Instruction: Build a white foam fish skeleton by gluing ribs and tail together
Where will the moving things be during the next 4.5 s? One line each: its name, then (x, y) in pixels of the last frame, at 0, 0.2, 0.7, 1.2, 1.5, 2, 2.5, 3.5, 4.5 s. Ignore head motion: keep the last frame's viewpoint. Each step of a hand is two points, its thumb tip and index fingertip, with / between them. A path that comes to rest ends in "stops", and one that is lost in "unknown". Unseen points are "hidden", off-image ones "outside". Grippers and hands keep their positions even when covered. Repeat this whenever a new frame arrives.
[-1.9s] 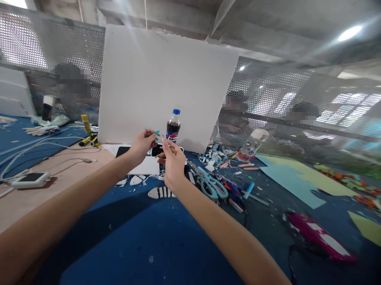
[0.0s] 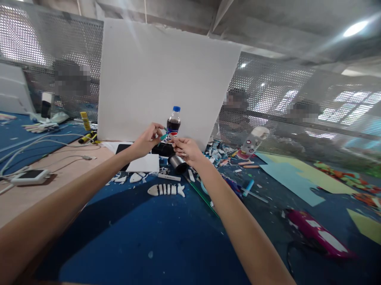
small teal craft piece: (164, 136) (165, 138) (166, 135) (166, 139) (167, 141) (167, 144) (170, 146) (158, 127) (149, 115)
left hand: (162, 140)/(164, 130) (162, 140)/(164, 130) (163, 139)/(165, 131) (165, 138)/(166, 132) (166, 142)/(166, 134) (165, 145)/(167, 138) (166, 143)/(161, 140) (158, 130)/(153, 137) (151, 116)/(150, 123)
right hand: (170, 137)/(170, 143) (168, 137)/(168, 144) (168, 139)/(167, 143) (168, 139)/(172, 142) (170, 141)/(173, 140) (170, 141)/(173, 140) (169, 139)/(172, 140) (167, 134)/(165, 141) (165, 144)/(172, 152)

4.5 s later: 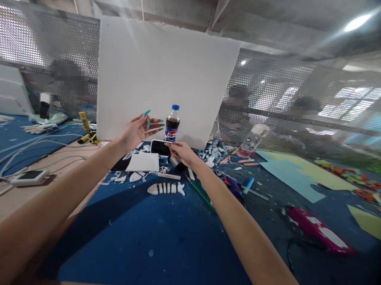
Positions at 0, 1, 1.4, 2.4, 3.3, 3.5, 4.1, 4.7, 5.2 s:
small teal craft piece: (147, 114) (146, 114) (146, 115) (145, 113) (164, 146) (162, 143) (159, 132) (154, 119) (145, 111)
thin tan stick: (169, 143) (172, 145) (168, 147) (171, 147) (175, 140) (174, 144) (171, 145) (180, 149) (162, 150)
left hand: (149, 115)/(148, 122) (147, 116)/(146, 122) (147, 116)/(146, 123) (146, 115)/(144, 122) (161, 147)/(158, 152) (156, 147)/(157, 153) (152, 143)/(155, 146) (155, 120)/(151, 129) (146, 114)/(145, 121)
right hand: (164, 143)/(172, 151) (169, 141)/(172, 149) (168, 141)/(168, 148) (169, 141)/(173, 149) (177, 136)/(179, 139) (176, 139)/(178, 140) (171, 142)/(173, 142) (176, 132)/(173, 138) (159, 138)/(161, 149)

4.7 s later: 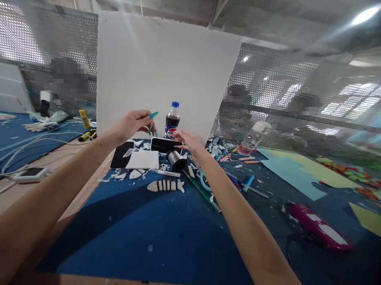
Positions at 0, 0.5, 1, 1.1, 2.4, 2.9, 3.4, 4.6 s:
small teal craft piece: (153, 116) (144, 108) (163, 138) (164, 138) (167, 129) (166, 133) (163, 130) (162, 127)
thin tan stick: (179, 146) (161, 147) (171, 123) (171, 125) hidden hidden hidden hidden
left hand: (154, 117)/(151, 126) (145, 111)/(144, 118) (162, 140)/(160, 146) (163, 140)/(160, 146) (166, 130)/(160, 125) (166, 133)/(162, 126) (162, 132)/(160, 126) (162, 129)/(162, 120)
right hand: (175, 129)/(172, 136) (158, 135)/(160, 146) (174, 126)/(169, 122) (172, 128)/(167, 124) (167, 128)/(169, 141) (165, 130)/(167, 140) (170, 126)/(170, 135) (167, 133)/(172, 145)

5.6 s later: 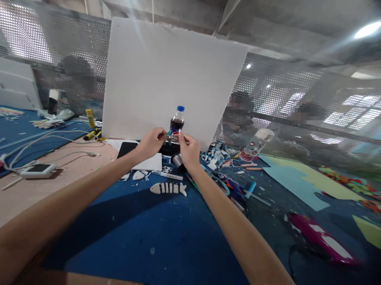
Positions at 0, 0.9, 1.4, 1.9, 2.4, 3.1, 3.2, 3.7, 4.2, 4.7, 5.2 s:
small teal craft piece: (168, 134) (165, 132) (166, 129) (167, 133) (170, 136) (169, 132) (168, 130) (165, 124) (161, 118) (157, 114) (152, 111)
left hand: (168, 135)/(166, 140) (164, 133)/(164, 138) (163, 133)/(164, 136) (163, 135)/(165, 138) (166, 137)/(167, 137) (165, 133)/(164, 139) (164, 131)/(163, 139) (162, 125)/(162, 133) (160, 118)/(159, 130) (156, 116)/(157, 124) (154, 111)/(153, 121)
right hand: (178, 131)/(173, 137) (179, 132)/(179, 135) (173, 134)/(173, 138) (170, 137)/(170, 142) (170, 138)/(172, 143) (173, 134)/(173, 140) (179, 131)/(175, 137) (169, 144)/(171, 133) (165, 148)/(170, 135) (164, 146)/(164, 148) (163, 150)/(166, 155)

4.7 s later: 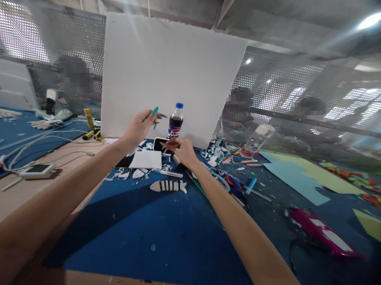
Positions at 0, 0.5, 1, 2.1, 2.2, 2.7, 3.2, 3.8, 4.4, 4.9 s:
small teal craft piece: (155, 112) (150, 108) (148, 106) (147, 105) (147, 105) (146, 105) (147, 105) (155, 113) (170, 138) (170, 147)
thin tan stick: (165, 146) (164, 148) (166, 150) (162, 145) (161, 144) (160, 143) (162, 144) (166, 144) (173, 143) (174, 141)
left hand: (155, 113)/(155, 122) (152, 108)/(151, 118) (150, 106)/(148, 116) (147, 108)/(146, 117) (146, 107)/(146, 117) (146, 106)/(146, 116) (148, 105)/(145, 116) (153, 116)/(151, 124) (171, 140)/(158, 145) (172, 146)/(164, 151)
right hand: (163, 144)/(164, 146) (162, 148)/(165, 152) (163, 153)/(170, 155) (168, 141)/(162, 145) (168, 141)/(162, 144) (168, 143)/(164, 145) (170, 141)/(165, 145) (169, 139)/(167, 145) (171, 135)/(175, 144) (171, 141)/(178, 148)

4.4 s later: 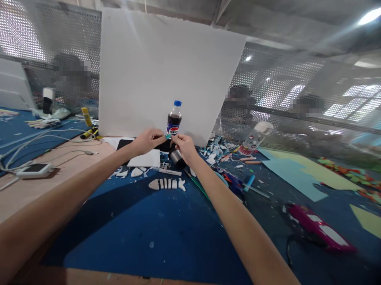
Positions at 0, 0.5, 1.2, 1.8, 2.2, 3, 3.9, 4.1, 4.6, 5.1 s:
small teal craft piece: (168, 136) (168, 145) (164, 152) (164, 152) (162, 152) (161, 149) (160, 149) (160, 148) (159, 148) (157, 145)
light blue scissors: (219, 177) (219, 177) (219, 177) (219, 177) (219, 177) (219, 177) (219, 177) (219, 177) (207, 176) (209, 156)
left hand: (169, 138)/(156, 143) (170, 144)/(162, 149) (170, 154)/(157, 159) (166, 153)/(156, 157) (164, 152)/(154, 157) (161, 150)/(156, 158) (160, 151)/(155, 158) (158, 149)/(156, 156) (159, 148)/(158, 156) (157, 147)/(158, 154)
right hand: (169, 133)/(173, 142) (169, 139)/(177, 146) (170, 147)/(178, 152) (170, 147)/(178, 152) (171, 148)/(178, 152) (178, 136)/(181, 143) (211, 181)/(213, 175) (210, 181)/(214, 173) (213, 184)/(215, 184) (210, 159)/(203, 167)

